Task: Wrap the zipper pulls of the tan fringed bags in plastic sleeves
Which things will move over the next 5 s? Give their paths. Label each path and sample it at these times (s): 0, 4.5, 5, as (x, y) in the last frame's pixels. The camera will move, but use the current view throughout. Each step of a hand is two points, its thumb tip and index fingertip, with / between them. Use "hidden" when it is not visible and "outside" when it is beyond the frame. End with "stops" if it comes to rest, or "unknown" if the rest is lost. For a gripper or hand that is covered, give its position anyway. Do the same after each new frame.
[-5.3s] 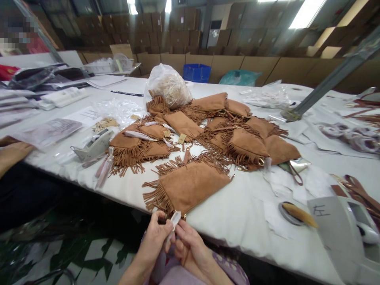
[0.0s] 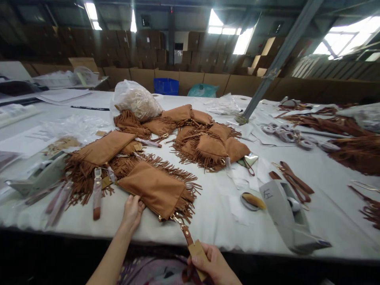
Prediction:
right hand: (194, 253)/(192, 259) (267, 202)/(264, 205) (259, 201)/(258, 205)

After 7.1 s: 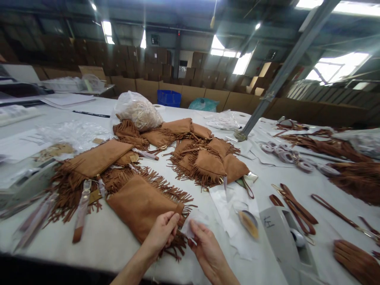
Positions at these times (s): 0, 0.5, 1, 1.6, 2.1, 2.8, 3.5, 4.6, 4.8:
tan fringed bag: (144, 206) (143, 208) (142, 210) (141, 210) (141, 208) (139, 213) (140, 213) (132, 220) (132, 218)
long translucent plastic sleeve: (195, 224) (199, 230) (200, 223) (186, 223) (194, 233) (173, 281) outside outside outside
right hand: (190, 223)/(187, 225) (196, 228)/(191, 238) (201, 218)/(200, 218) (191, 220)/(186, 220) (181, 232)/(180, 233) (156, 268)/(153, 260) (150, 254)/(148, 266) (123, 267)/(130, 271) (135, 258)/(136, 279)

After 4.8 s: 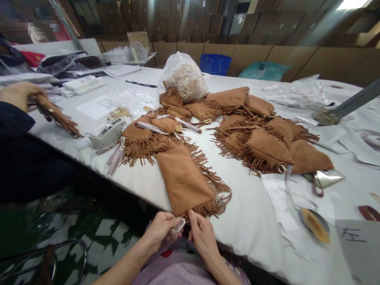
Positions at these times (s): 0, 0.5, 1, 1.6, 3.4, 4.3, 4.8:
long translucent plastic sleeve: (176, 229) (159, 252) (172, 230) (178, 224) hidden (181, 228) (181, 225)
left hand: (184, 217)/(181, 227) (180, 226)/(177, 236) (174, 222)/(173, 231) (175, 234)/(184, 229) unknown
right hand: (188, 211)/(188, 225) (178, 219)/(181, 233) (178, 215)/(177, 227) (179, 217)/(177, 223) outside unknown

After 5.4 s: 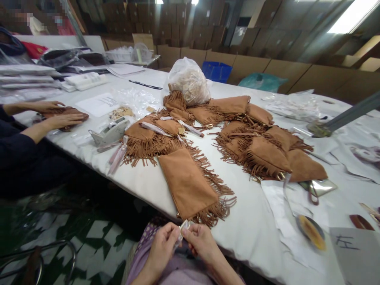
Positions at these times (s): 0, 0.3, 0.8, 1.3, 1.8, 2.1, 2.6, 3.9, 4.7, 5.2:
tan fringed bag: (188, 184) (188, 185) (189, 184) (189, 184) (193, 181) (196, 179) (198, 184) (201, 186) hidden hidden
long translucent plastic sleeve: (182, 231) (182, 232) (184, 233) (186, 232) (187, 249) (196, 249) (199, 252) (225, 242) hidden hidden
left hand: (179, 226)/(180, 237) (180, 226)/(178, 230) (182, 228)/(181, 238) (184, 229)/(176, 226) (187, 219)/(184, 215) (203, 216)/(200, 213) (189, 212)/(188, 214) (226, 220)/(221, 222) unknown
right hand: (181, 226)/(185, 238) (182, 229)/(184, 240) (198, 229)/(195, 235) (187, 229)/(185, 228) (199, 220)/(199, 225) (208, 218)/(211, 225) (215, 224)/(211, 224) (279, 243)/(270, 240) (360, 257)/(343, 255) (325, 219)/(328, 222)

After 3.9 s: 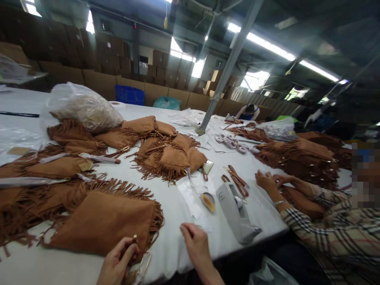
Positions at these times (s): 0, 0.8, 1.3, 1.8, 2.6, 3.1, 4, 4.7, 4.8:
long translucent plastic sleeve: (142, 268) hidden hidden hidden outside outside (129, 283) outside outside
small translucent wrapping sleeve: hidden hidden hidden (204, 194) (136, 229) (147, 223) (147, 220) (145, 228) (144, 230)
right hand: (183, 227)/(180, 228) (219, 200)/(216, 204) (208, 185)/(210, 186) (196, 191)/(198, 195) (138, 244)/(143, 252) (143, 229)/(146, 239) (144, 223)/(144, 232) (137, 243)/(137, 249) (136, 244)/(136, 249)

